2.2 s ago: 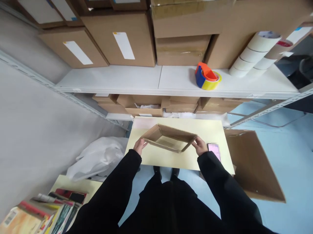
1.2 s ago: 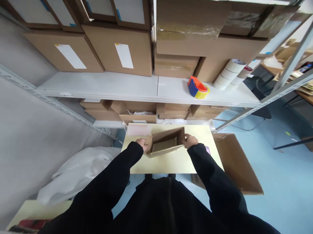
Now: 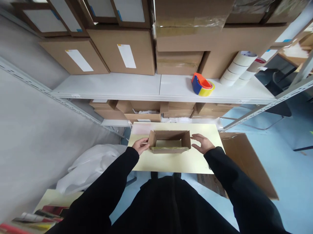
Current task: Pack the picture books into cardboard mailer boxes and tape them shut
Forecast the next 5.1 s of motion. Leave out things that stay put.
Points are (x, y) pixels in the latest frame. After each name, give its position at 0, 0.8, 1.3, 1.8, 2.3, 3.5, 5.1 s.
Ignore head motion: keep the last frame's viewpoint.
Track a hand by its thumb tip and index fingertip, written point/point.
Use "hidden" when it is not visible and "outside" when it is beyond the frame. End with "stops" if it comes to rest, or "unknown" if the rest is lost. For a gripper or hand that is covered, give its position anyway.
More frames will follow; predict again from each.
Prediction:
left hand: (150, 144)/(150, 140) (156, 154)/(158, 141) (152, 150)/(155, 147) (152, 145)/(149, 129) (155, 149)/(153, 136) (157, 151)/(155, 142) (165, 153)/(167, 145)
right hand: (193, 145)/(190, 139) (186, 154)/(184, 136) (182, 153)/(179, 140) (183, 143)/(184, 126) (183, 145)/(182, 138) (183, 146)/(181, 140) (191, 86)/(199, 85)

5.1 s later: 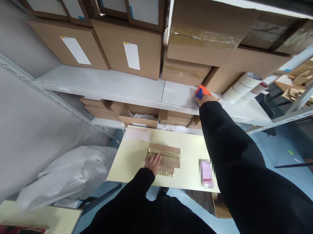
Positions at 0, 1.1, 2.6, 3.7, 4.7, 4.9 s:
small brown cardboard box: (164, 159) (152, 164) stops
orange and blue tape dispenser: (203, 94) (162, 151) (156, 152) (165, 149) (177, 153) (177, 154)
left hand: (159, 166)/(163, 157) (152, 159)/(154, 157) (145, 148)/(145, 149) (147, 147)/(146, 150) (146, 153)/(145, 154) (147, 155)/(147, 155)
right hand: (195, 99)/(203, 99) (165, 150)/(169, 154) (159, 151)/(163, 154) (167, 147)/(170, 150) (178, 152)/(182, 155) (177, 152)/(182, 155)

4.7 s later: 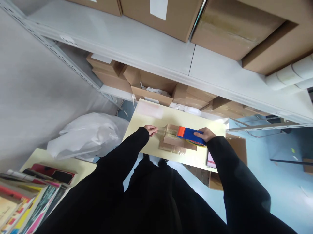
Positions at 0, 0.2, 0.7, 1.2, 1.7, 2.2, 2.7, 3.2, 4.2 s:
small brown cardboard box: (176, 140) (176, 140) (176, 139) (181, 141) (193, 144) (206, 143) (215, 145) (211, 146) (201, 150)
orange and blue tape dispenser: (191, 135) (191, 136) (190, 136) (190, 137) (200, 140) (221, 148) (209, 144) (208, 143) (219, 136)
left hand: (159, 129)/(158, 131) (160, 131)/(158, 131) (163, 134)/(161, 134) (167, 148)/(169, 130) (166, 144)/(170, 130) (167, 144)/(170, 130) (178, 141)/(172, 128) (177, 141)/(173, 128) (171, 145)/(167, 126)
right hand: (194, 135)/(197, 138) (193, 135)/(196, 138) (192, 135)/(196, 139) (192, 135)/(196, 140) (201, 141)/(204, 143) (221, 149)/(226, 151) (206, 143)/(211, 143) (206, 142)/(208, 139) (220, 137)/(220, 142)

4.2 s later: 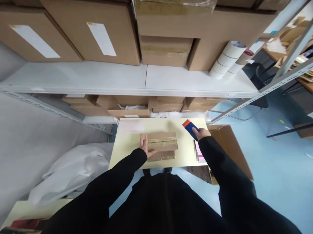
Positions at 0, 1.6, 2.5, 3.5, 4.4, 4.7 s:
small brown cardboard box: (161, 145) (161, 144) (157, 144) (158, 141) stops
orange and blue tape dispenser: (191, 129) (182, 137) stops
left hand: (154, 152)/(145, 135) (147, 153)/(147, 143) (141, 150)/(143, 141) (144, 141)/(142, 139) (143, 158)/(145, 132) (146, 153)/(147, 131)
right hand: (193, 129)/(197, 134) (173, 150)/(175, 139) (174, 146)/(171, 140) (176, 144)/(175, 139) (172, 156)/(170, 132) (172, 154)/(170, 131)

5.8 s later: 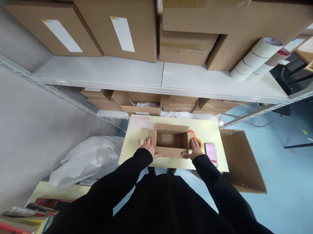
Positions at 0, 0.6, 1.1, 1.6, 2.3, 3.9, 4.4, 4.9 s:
pale pink plastic-wrapped packet: (142, 122) (142, 122) (142, 122) (145, 122) (138, 124) (175, 140) (174, 137) (168, 137)
left hand: (159, 153)/(154, 138) (154, 145)/(151, 136) (138, 127)/(137, 125) (139, 123)/(140, 118) (129, 123)/(131, 121) (161, 146)/(161, 128) (158, 151)/(151, 131) (158, 151)/(150, 131)
right hand: (183, 153)/(191, 138) (185, 148)/(189, 138) (192, 146)/(193, 139) (199, 148)/(200, 144) (187, 148)/(189, 140) (184, 138)/(183, 138) (183, 137)/(185, 137) (177, 139)/(179, 135)

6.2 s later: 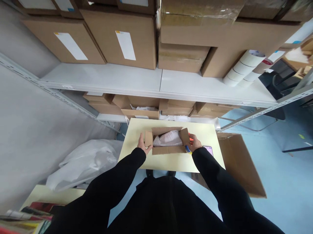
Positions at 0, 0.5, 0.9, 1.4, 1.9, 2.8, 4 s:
orange and blue tape dispenser: (190, 142) (190, 142) (190, 142) (190, 142) (190, 142) (191, 141) (171, 135)
left hand: (153, 146)/(144, 133) (152, 151)/(151, 143) (152, 156)/(153, 147) (151, 146)/(144, 137) (152, 150)/(153, 139) (158, 158)/(160, 142) (159, 130)/(160, 131)
right hand: (187, 143)/(189, 134) (179, 149)/(180, 141) unknown

